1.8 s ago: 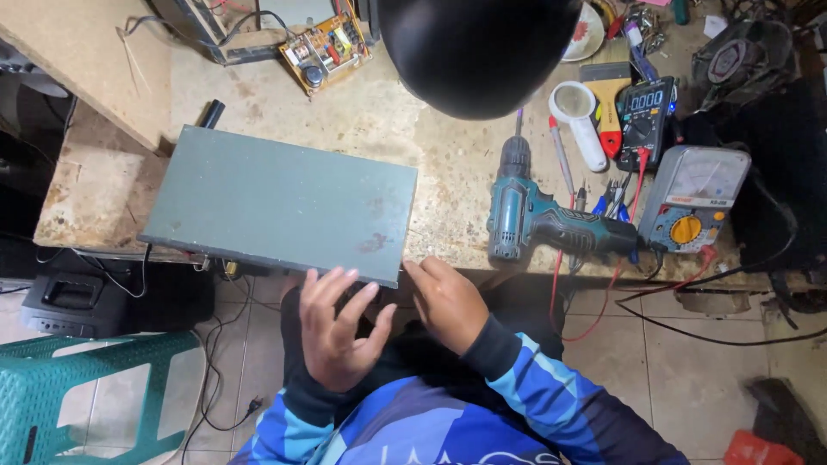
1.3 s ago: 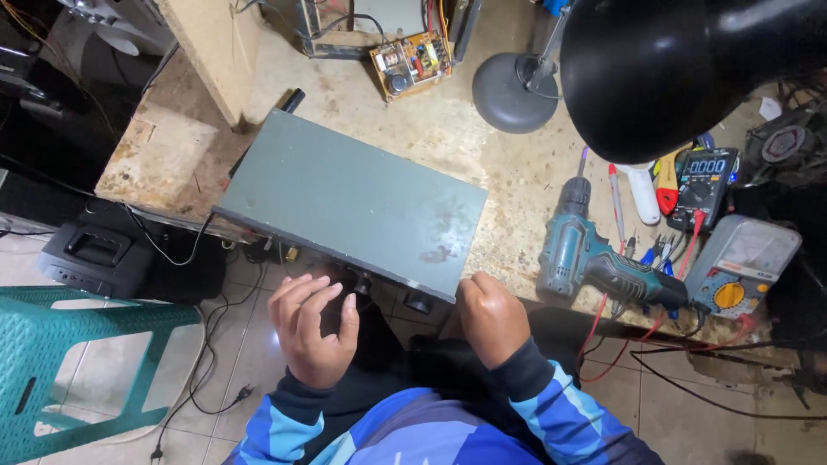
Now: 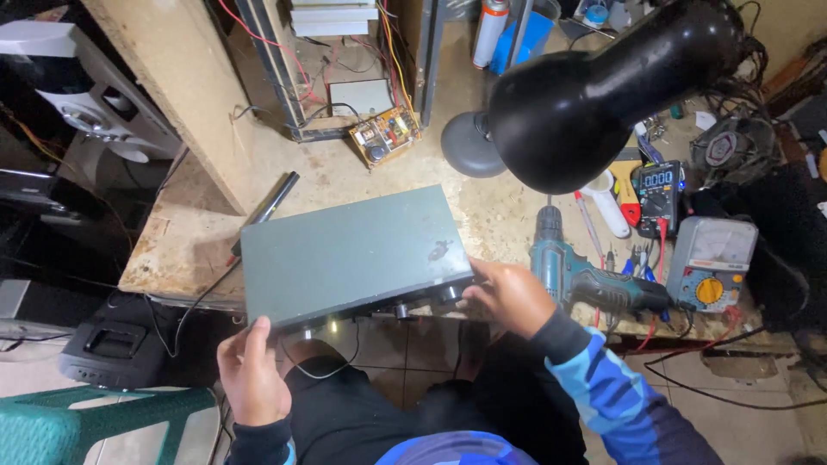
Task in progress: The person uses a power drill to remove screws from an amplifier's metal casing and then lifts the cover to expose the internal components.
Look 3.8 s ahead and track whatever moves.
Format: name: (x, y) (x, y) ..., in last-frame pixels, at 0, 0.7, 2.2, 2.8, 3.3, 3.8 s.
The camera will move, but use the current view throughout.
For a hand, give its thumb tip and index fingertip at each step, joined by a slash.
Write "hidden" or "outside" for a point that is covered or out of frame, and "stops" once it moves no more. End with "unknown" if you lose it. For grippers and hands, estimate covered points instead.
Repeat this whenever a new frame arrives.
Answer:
amplifier chassis with knobs: (357, 274) (354, 287) (411, 234) stops
grey-green metal amplifier cover: (354, 256) (336, 286) (412, 240) (417, 236) stops
teal cordless drill: (571, 274) (571, 274) (636, 365) (576, 374) (571, 371) (572, 369)
left hand: (257, 322)/(248, 338) (373, 376)/(356, 365) (450, 323)/(452, 322) (472, 322)/(472, 324) stops
right hand: (464, 294)/(462, 257) (398, 194)/(391, 167) (599, 371)/(582, 364) (568, 382)/(543, 401) (563, 382)/(532, 387) (560, 380)/(532, 384)

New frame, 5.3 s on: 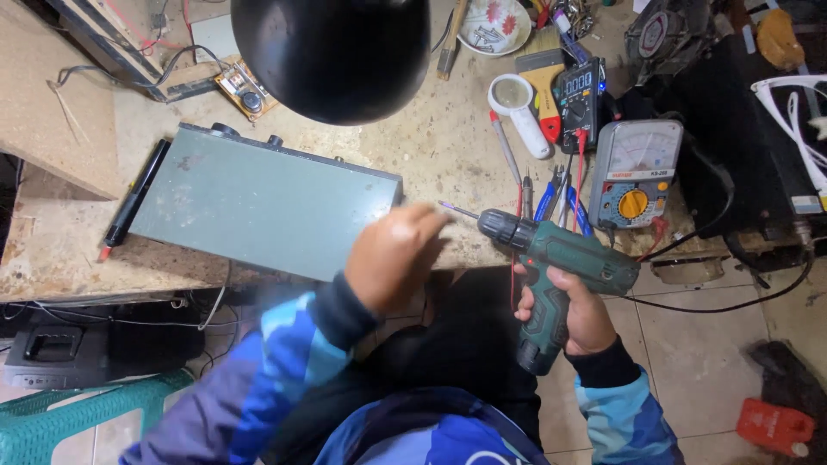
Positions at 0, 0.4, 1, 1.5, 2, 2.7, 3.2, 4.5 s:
amplifier chassis with knobs: (269, 196) (269, 196) (269, 196) (287, 200) (278, 209) stops
teal cordless drill: (562, 265) (584, 240) (576, 270) (526, 290) (507, 317) (505, 320) (506, 316) (510, 324)
left hand: (445, 238)/(453, 221) (453, 186)/(457, 172) (443, 162)/(441, 151) (386, 257)/(408, 205) (390, 274)/(391, 222) (410, 270)/(389, 218) (410, 269)/(390, 218) (395, 257)/(398, 252)
right hand: (549, 269)/(515, 269) (575, 236)/(536, 242) (565, 267)/(532, 292) (514, 292)/(487, 306) (487, 324)/(471, 340) (486, 325)/(471, 342) (487, 321)/(471, 331) (490, 329)/(471, 324)

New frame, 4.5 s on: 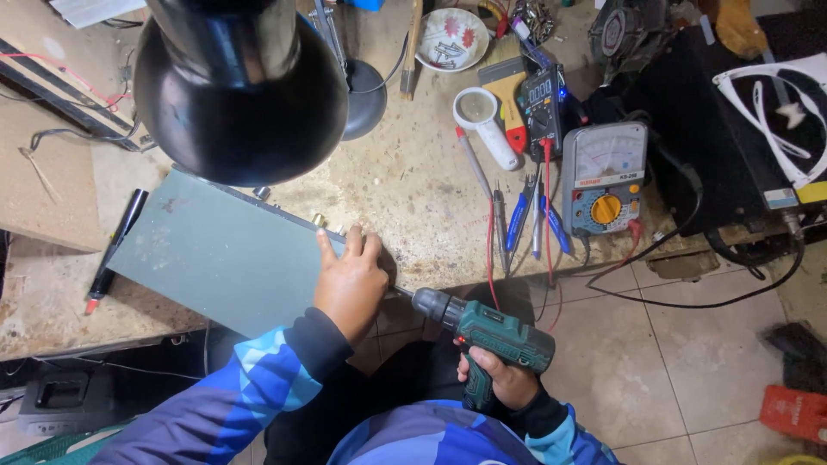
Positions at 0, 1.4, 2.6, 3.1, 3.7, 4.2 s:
amplifier chassis with knobs: (246, 252) (266, 263) (266, 263) (263, 270) (263, 266) (231, 284)
grey-green metal amplifier cover: (235, 258) (260, 253) (260, 253) (258, 259) (264, 255) (236, 269)
teal cordless drill: (495, 338) (295, 401) (5, 363) (24, 307) (12, 312) (12, 312)
left hand: (372, 282)/(376, 276) (250, 453)/(284, 393) outside/(10, 341) (10, 288)/outside (150, 257)/(125, 236) (121, 314)/(70, 294)
right hand: (474, 347)/(456, 341) (335, 411)/(306, 374) (324, 339)/(324, 301) (328, 356)/(341, 291) (327, 353)/(329, 297) (348, 341)/(332, 273)

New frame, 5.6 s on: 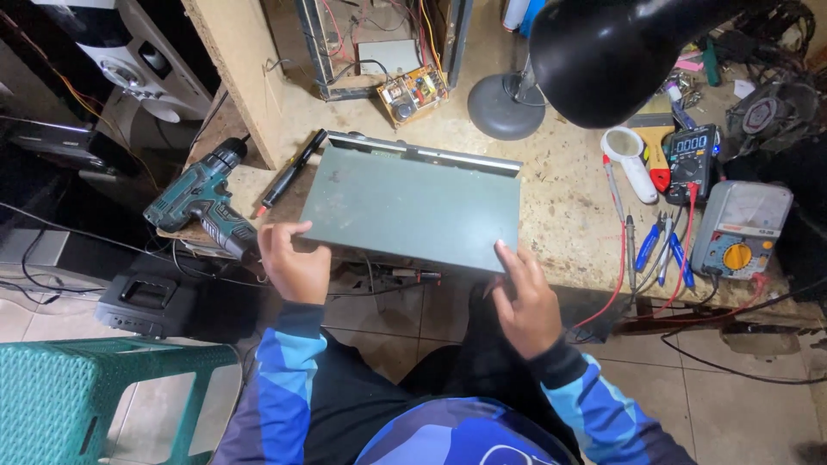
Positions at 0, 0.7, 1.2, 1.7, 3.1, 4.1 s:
amplifier chassis with knobs: (413, 213) (413, 213) (413, 213) (413, 213) (413, 213) (440, 217)
grey-green metal amplifier cover: (411, 209) (250, 310) (155, 406) outside (6, 359) (62, 421)
right hand: (498, 279)/(497, 244) (380, 383)/(342, 388) (262, 462)/(235, 464) (309, 423)/(271, 430) (357, 322)/(352, 306) (505, 202)/(512, 197)

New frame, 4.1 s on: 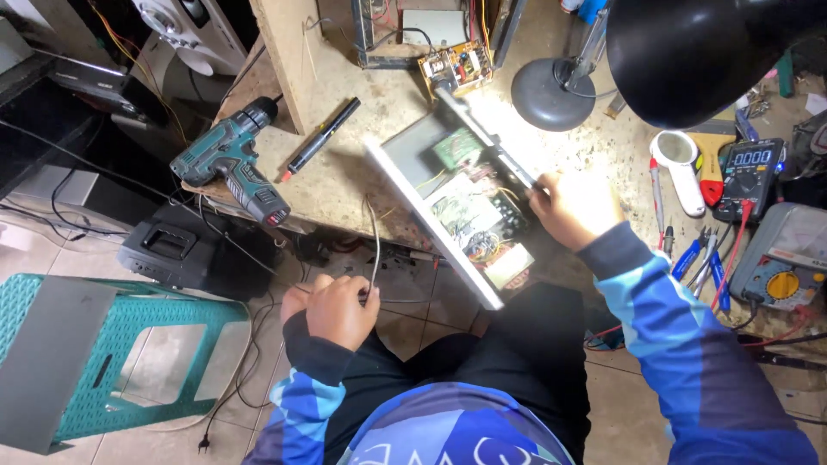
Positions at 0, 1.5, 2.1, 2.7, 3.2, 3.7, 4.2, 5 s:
amplifier chassis with knobs: (463, 200) (489, 207) (480, 193) (446, 173) (439, 192) (462, 190) (464, 181) (468, 174)
grey power cord: (375, 252) (394, 253) (360, 217) (341, 224) (340, 216) (351, 237) (331, 167) (331, 167)
left hand: (374, 296)/(368, 295) (412, 273)/(400, 278) (374, 215)/(363, 205) (347, 157)/(340, 150) (353, 136)/(348, 129) (359, 128)/(351, 119) (350, 214)/(341, 203) (400, 142)/(397, 132)
right hand: (534, 192)/(542, 187) (520, 252)/(520, 229) (471, 275)/(471, 251) (405, 234)/(413, 222) (479, 232)/(481, 220) (570, 162)/(573, 158) (587, 153)/(589, 139) (559, 106)/(545, 114)

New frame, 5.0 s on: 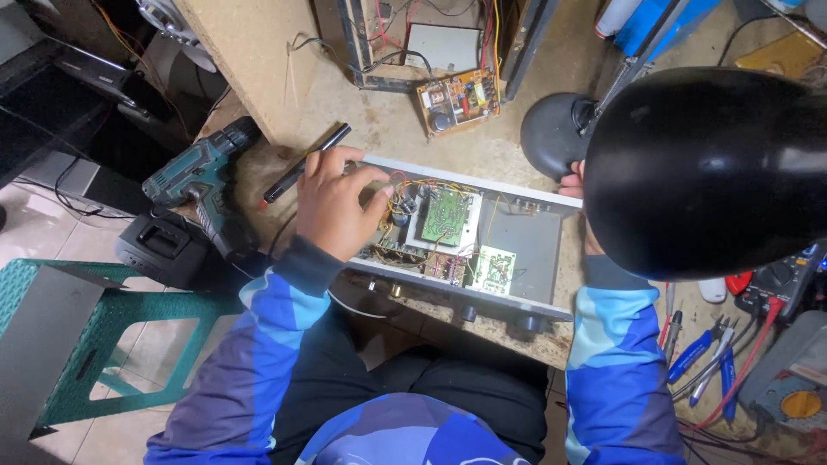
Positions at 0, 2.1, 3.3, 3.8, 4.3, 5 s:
red alligator clip lead: hidden outside (573, 409) (608, 289) (600, 280) (589, 267)
left hand: (382, 195)/(380, 183) (484, 388)/(492, 376) (498, 407)/(491, 421) (543, 434)/(552, 391) (325, 328)/(317, 305) (330, 305)/(313, 286)
right hand: (571, 166)/(555, 170) outside (794, 456)/(784, 435) (673, 250)/(714, 217) (588, 319)/(596, 304) (580, 327)/(582, 315)

